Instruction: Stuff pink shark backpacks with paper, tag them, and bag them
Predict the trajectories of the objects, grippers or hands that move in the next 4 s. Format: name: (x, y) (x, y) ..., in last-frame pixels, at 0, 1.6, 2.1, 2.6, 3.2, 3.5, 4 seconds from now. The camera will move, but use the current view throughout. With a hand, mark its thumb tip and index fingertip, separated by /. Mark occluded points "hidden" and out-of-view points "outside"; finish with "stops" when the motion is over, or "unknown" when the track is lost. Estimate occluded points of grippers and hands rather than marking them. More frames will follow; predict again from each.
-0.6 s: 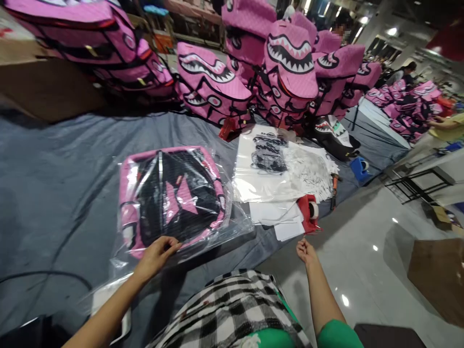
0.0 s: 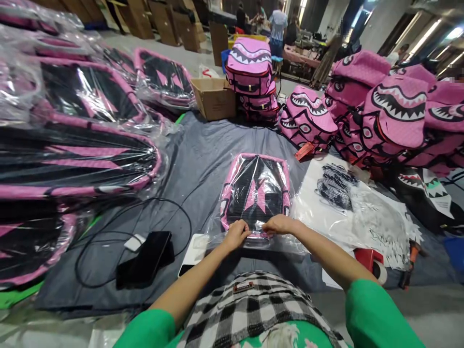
left hand: (248, 231)/(247, 233) (233, 231)/(231, 232) (234, 230)/(229, 228) stops
right hand: (267, 234)/(267, 235) (353, 258)/(352, 260) unknown

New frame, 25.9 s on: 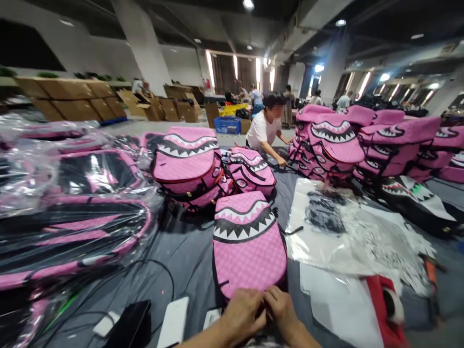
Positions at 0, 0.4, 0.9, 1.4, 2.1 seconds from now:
pink shark-mouth backpack: (248, 246) (248, 263) (246, 252) (250, 255) (240, 273)
left hand: (262, 311)/(262, 305) (245, 325)/(250, 324) (269, 339)/(274, 335) (303, 255)/(297, 268) (270, 203)/(264, 216)
right hand: (263, 302)/(260, 307) (289, 249)/(287, 257) (288, 305)/(286, 293) (297, 247)/(290, 246) (276, 256)/(284, 272)

